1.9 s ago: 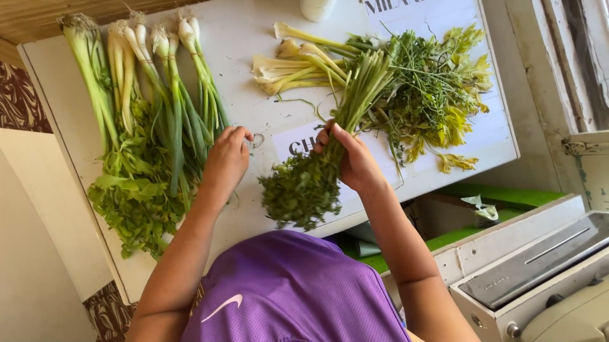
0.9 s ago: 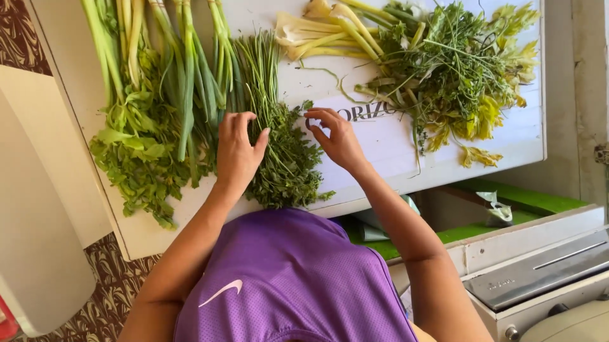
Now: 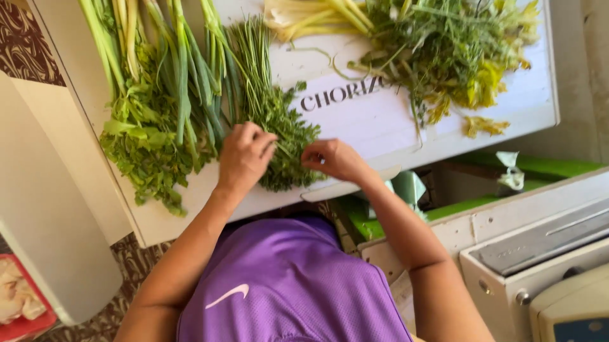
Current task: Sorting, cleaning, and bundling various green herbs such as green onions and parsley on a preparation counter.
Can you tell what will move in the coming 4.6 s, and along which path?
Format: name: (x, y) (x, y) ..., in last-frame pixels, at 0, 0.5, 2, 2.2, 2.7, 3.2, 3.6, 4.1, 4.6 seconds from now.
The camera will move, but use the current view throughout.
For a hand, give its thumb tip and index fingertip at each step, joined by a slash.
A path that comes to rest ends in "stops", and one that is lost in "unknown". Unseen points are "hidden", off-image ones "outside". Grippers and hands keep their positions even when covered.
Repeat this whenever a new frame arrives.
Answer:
yellowish leafy sprig: hidden hidden (269, 70) (499, 12) hidden hidden hidden hidden hidden
long forked parsley sprig: hidden hidden hidden hidden hidden hidden (245, 114) (269, 115) (217, 117)
left hand: (271, 144)/(266, 133) (274, 167)/(271, 158) (300, 92)/(303, 81) (421, 30)/outside (253, 119)/(252, 114) (250, 137)/(243, 136) (244, 137)/(239, 134) (271, 165)/(262, 152) (221, 112)/(234, 110)
right hand: (305, 166)/(305, 159) (311, 146)/(310, 139) (307, 155)/(300, 147) (313, 156)/(306, 146) (318, 143)/(316, 135) (305, 164)/(299, 150) (311, 147)/(308, 140) (274, 117)/(262, 116) (265, 126)/(266, 128)

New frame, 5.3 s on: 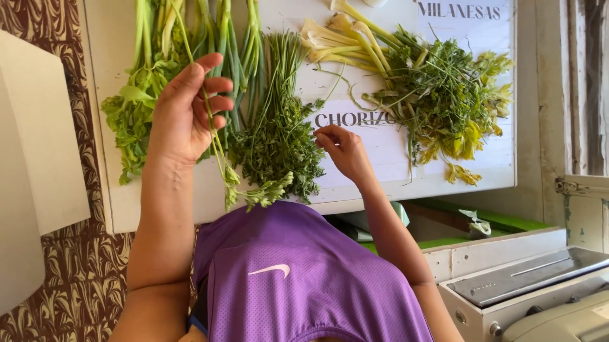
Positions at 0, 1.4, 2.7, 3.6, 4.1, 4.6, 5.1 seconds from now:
long forked parsley sprig: (209, 114) (270, 99) (257, 111) outside outside (224, 31) (254, 18)
thin parsley sprig: (324, 103) (325, 76) (240, 97) (30, 102) (34, 110) (203, 59) (233, 25)
left hand: (195, 69)/(217, 61) (270, 84)/(272, 83) (282, 144)/(283, 93) outside outside outside outside/(277, 2)
right hand: (321, 136)/(319, 133) (325, 80)/(324, 86) (269, 139)/(276, 114) (321, 136)/(318, 119) (305, 133)/(294, 110) (300, 117)/(265, 112) (363, 142)/(353, 137)

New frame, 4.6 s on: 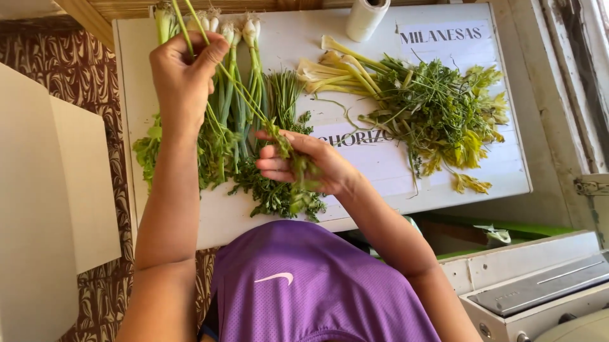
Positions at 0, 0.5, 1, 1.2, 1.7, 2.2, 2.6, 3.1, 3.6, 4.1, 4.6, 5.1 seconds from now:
long forked parsley sprig: (219, 71) (240, 58) (333, 74) (337, 93) (388, 122) (379, 143) (376, 126) (371, 125) (425, 124) (408, 126) (410, 125) (516, 165)
thin parsley sprig: (205, 95) (227, 66) hidden hidden hidden hidden hidden hidden hidden hidden hidden hidden
straight parsley sprig: hidden hidden hidden hidden hidden (294, 138) (304, 116) (368, 126) (425, 124) (408, 126) (410, 125) (516, 165)
pale-stemmed parsley sprig: hidden hidden hidden hidden hidden hidden hidden hidden hidden (324, 100) (383, 106) (404, 103)
left hand: (226, 42)/(224, 46) (262, 41)/(259, 45) (355, 65)/(355, 65) (351, 85)/(359, 89) (316, 127)/(317, 119) (312, 160)/(310, 154) (308, 134)/(309, 129) (368, 140)/(365, 133) (324, 170)/(322, 161) (330, 116)/(326, 114) (392, 108)/(384, 105) (432, 52)/(419, 51)
right hand: (288, 133)/(258, 133) (353, 154)/(344, 151) (443, 146)/(460, 130) (383, 151)/(373, 137) (391, 125)/(381, 119) (389, 120)/(382, 109) (383, 122)/(376, 121) (374, 130)/(359, 122) (436, 119)/(427, 113) (419, 118)/(409, 114) (417, 124)/(404, 120) (567, 153)/(553, 148)

